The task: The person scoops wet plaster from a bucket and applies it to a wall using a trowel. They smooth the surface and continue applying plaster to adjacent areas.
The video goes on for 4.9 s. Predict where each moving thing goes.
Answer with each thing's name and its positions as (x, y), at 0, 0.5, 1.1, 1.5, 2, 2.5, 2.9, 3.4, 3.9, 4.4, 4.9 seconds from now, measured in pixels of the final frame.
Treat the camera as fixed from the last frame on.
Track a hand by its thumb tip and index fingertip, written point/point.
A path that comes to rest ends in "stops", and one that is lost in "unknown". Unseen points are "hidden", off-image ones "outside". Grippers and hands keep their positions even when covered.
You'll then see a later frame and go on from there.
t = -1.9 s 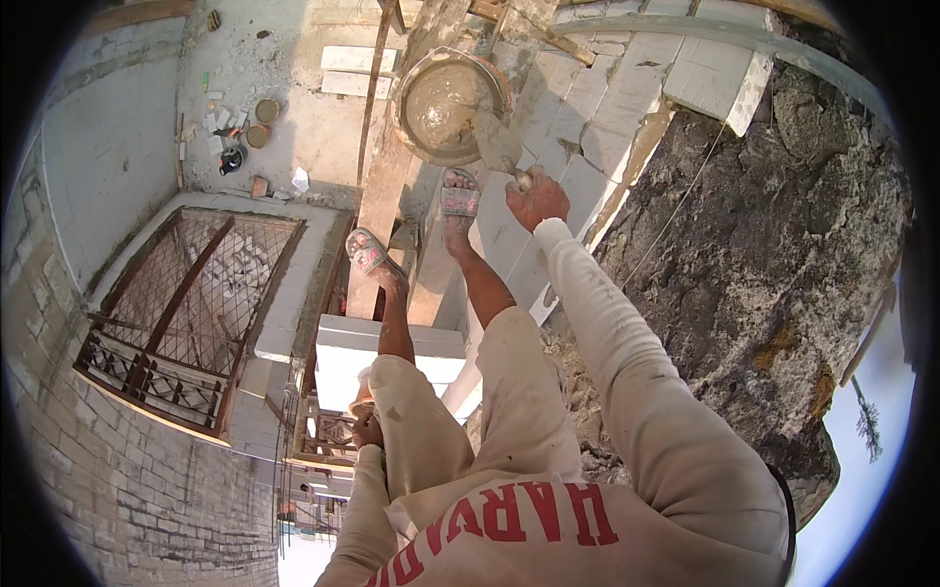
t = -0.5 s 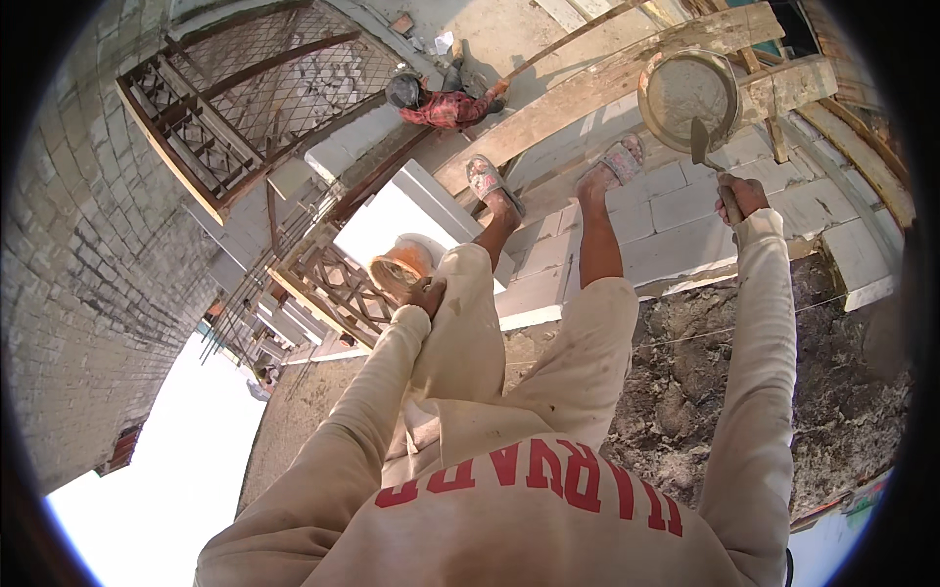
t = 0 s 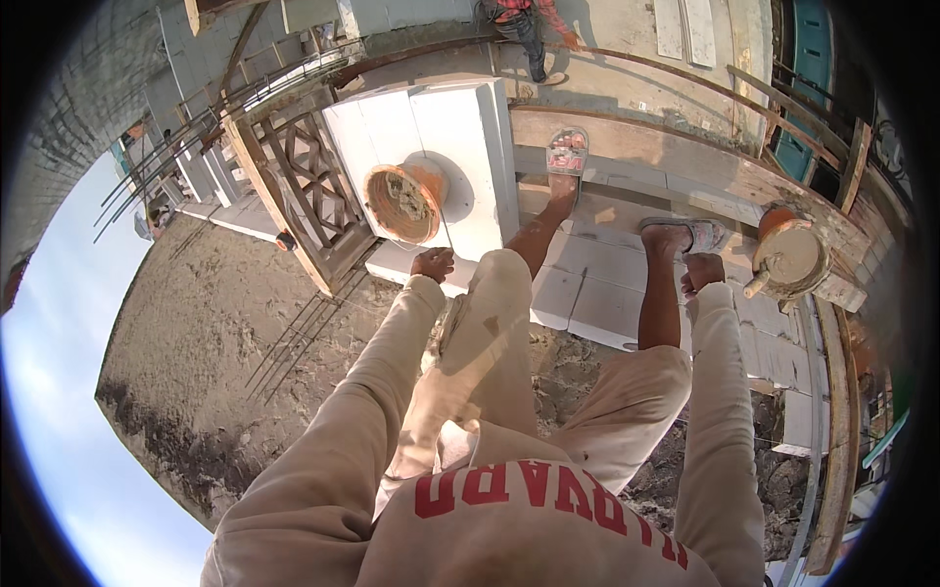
orange bucket of stiff mortar: (407, 201) (400, 202) (383, 199) (383, 199) (383, 199) (383, 199) (383, 199) hidden hidden hidden hidden
white concrete block: (461, 164) (461, 164) (470, 167) (480, 165) (461, 158) (453, 162) (463, 182) (702, 338) (782, 531) (703, 531) (692, 451)
left hand: (448, 249)/(450, 251) (420, 230)/(424, 228) (476, 254)/(489, 272) (478, 248)/(496, 260) (489, 217)/(451, 211) (467, 214)/(432, 199) (454, 229)/(417, 199) (500, 431)/(513, 332) (801, 522)/(809, 454) (627, 195)/(611, 177) (500, 91)/(485, 90)
right hand: (685, 259)/(684, 270) (543, 139)/(555, 139) (476, 108)/(482, 91) (485, 109)/(505, 87) (436, 101)/(467, 96) (652, 212)/(661, 208) (685, 412)/(694, 406) (706, 325)/(661, 259) outside/(768, 548) (688, 527)/(686, 535) (667, 443)/(661, 459)

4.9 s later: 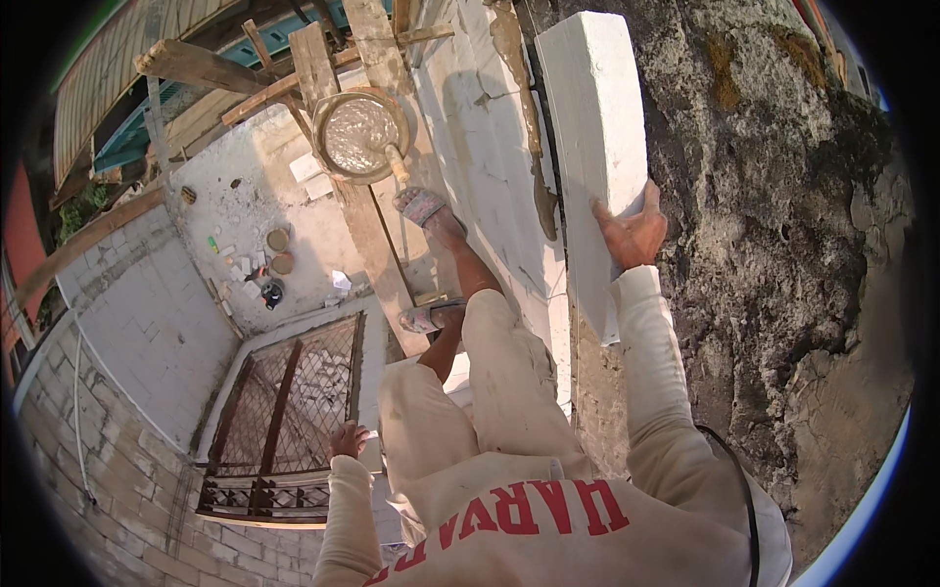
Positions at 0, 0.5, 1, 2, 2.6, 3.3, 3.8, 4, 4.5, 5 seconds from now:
white concrete block: (598, 154) (552, 150) (550, 112) (554, 132) (585, 79) (585, 79) (585, 79) (585, 79) (586, 86) (595, 149)
claw hammer with wooden handle: hidden hidden hidden hidden hidden outside (480, 51) (489, 39) (573, 89) (523, 262)
left hand: (352, 422)/(355, 427) (365, 413)/(368, 417) (376, 417)/(377, 421) (386, 413)/(387, 419) (379, 359)/(380, 361) (362, 375)/(362, 379) (544, 168)/(548, 169) (582, 170)/(566, 175) (583, 152)/(550, 143) (581, 143)/(536, 116)
right hand: (599, 203)/(644, 181) (555, 189)/(595, 170) (555, 144)/(592, 127) (541, 115)/(582, 98) (640, 81)/(639, 65) outside (481, 72)/(499, 81) (492, 63)/(509, 70) (573, 125)/(571, 126) (534, 281)/(539, 291)

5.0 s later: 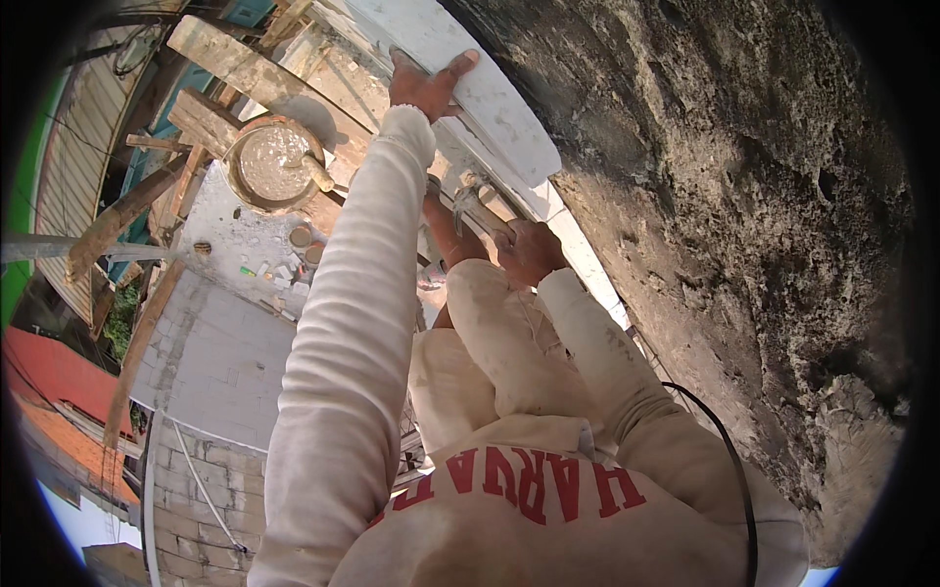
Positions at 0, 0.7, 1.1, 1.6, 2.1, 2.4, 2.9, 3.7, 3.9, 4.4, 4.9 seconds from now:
white concrete block: (470, 81) (475, 94) (459, 80) (409, 27) (399, 27) (412, 30) stops
claw hammer with wooden handle: (483, 217) (537, 233) (529, 218) (532, 221) (524, 236) (486, 231) (473, 241) (416, 285) (420, 296) (423, 264) (426, 286)
left hand: (476, 62)/(415, 52) (471, 58)/(429, 50) (471, 59)/(430, 55) (473, 60)/(416, 50) (457, 61)/(405, 53) (430, 73)/(423, 87) (428, 375)/(407, 373) unknown
right hand: (503, 234)/(517, 238) (546, 227)/(534, 230) (542, 216)/(528, 214) (546, 208)/(532, 210) (531, 226)/(520, 240) (497, 234)/(499, 263) (479, 259)/(495, 252) (432, 312)/(443, 278) (439, 322)/(446, 291) (433, 289)/(439, 266) (425, 291)/(435, 261)

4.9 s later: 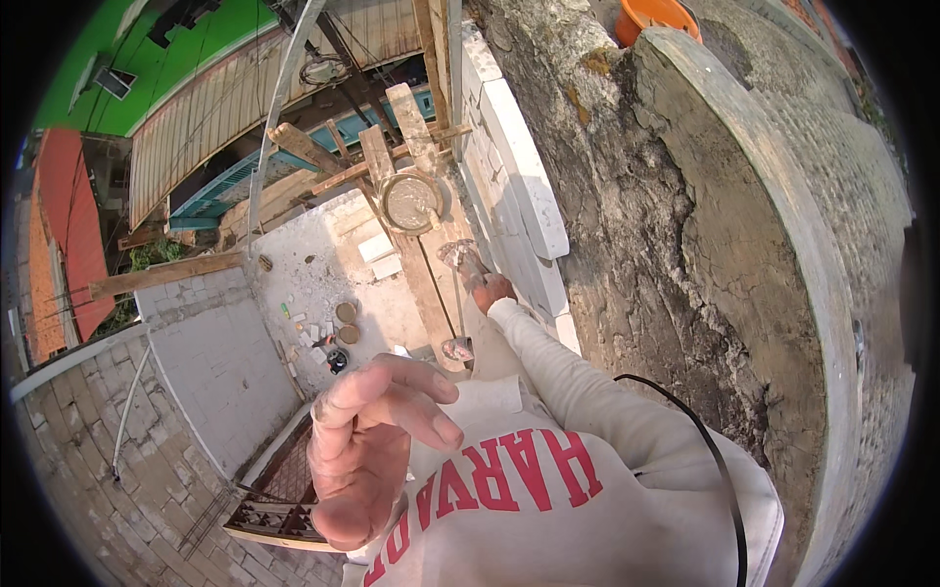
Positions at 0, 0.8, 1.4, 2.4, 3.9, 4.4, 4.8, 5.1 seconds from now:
orange bucket of stiff mortar: hidden hidden (509, 459) (509, 459) (508, 468) (500, 537) (482, 550) (492, 546)
claw hammer with wooden handle: (476, 271) (491, 178) (349, 291) (387, 328) (434, 371) (448, 382) (445, 379) (448, 401)
left hand: (329, 538)/(377, 357) (469, 423)/(471, 424) (481, 418)/(486, 414) (593, 406)/(594, 396) (508, 471)/(516, 465) (510, 569)/(510, 558) (498, 572)/(499, 567) (519, 549)/(525, 542)
right hand: (475, 272)/(484, 269) (487, 183)/(496, 198) (359, 289)/(349, 271) (392, 335)/(381, 314) (438, 369)/(429, 358) (452, 380)/(444, 369) (451, 378)/(444, 365) (453, 399)/(442, 388)

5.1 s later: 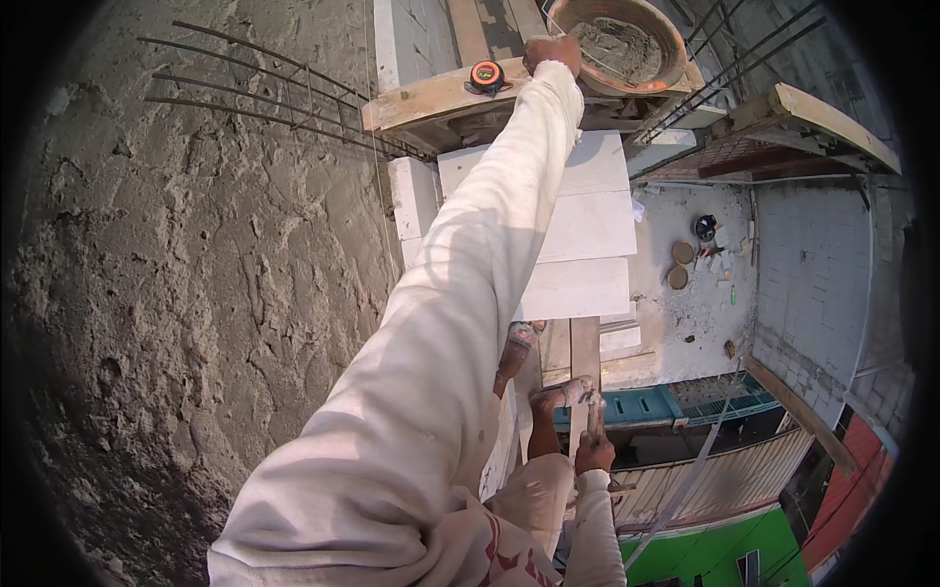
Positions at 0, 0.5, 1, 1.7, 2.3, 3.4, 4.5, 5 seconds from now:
white concrete block: (566, 289) (566, 289) (566, 289) (566, 289) (551, 293) (561, 328) (579, 180) (588, 205)
claw hammer with wooden handle: (593, 417) (586, 267) (417, 115) hidden hidden hidden hidden (495, 141)
left hand: (563, 39)/(544, 45) (509, 435)/(485, 419) (521, 427)/(494, 415) (503, 408)/(481, 397) (468, 300)/(474, 299) (534, 319)/(529, 322) (522, 145)/(503, 154) (477, 342)/(461, 336)
right hand: (584, 432)/(590, 442) (587, 289)/(602, 300) (457, 131)/(469, 120) (584, 285)/(579, 268) (621, 282)/(629, 287) (637, 337)/(645, 361) (619, 465)/(618, 467) (545, 534)/(538, 531)

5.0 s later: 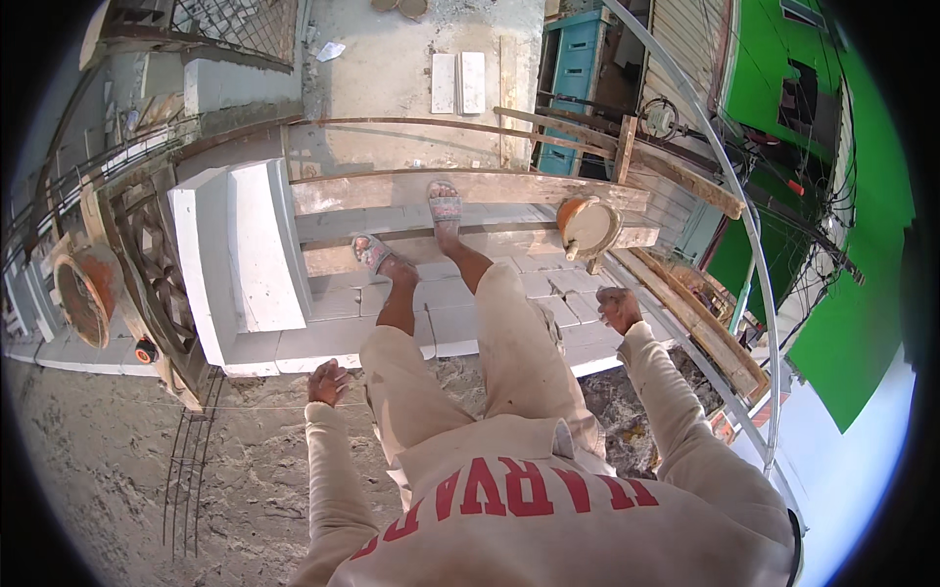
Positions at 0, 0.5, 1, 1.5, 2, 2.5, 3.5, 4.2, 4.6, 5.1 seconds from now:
metal trowel with wooden handle: (595, 257) (595, 257) (595, 257) (610, 255) (625, 305) (493, 373) (378, 367) (313, 364) (272, 367) (317, 358)
left hand: (332, 360)/(336, 362) (299, 367)/(296, 364) (284, 317)/(280, 319) (277, 293)/(271, 303) (313, 258)/(298, 255) (359, 190)/(344, 190) (447, 163)/(437, 158) (448, 161)/(439, 157) (448, 169)/(439, 161) (432, 172)/(424, 162)
right hand: (601, 298)/(596, 302) (570, 349)/(562, 350) (541, 281)/(536, 287) (573, 236)/(567, 241) (563, 290)/(565, 291) (448, 373)/(447, 377) (352, 352)/(360, 361) (298, 334)/(288, 343) (263, 339)/(253, 335) (296, 338)/(287, 340)

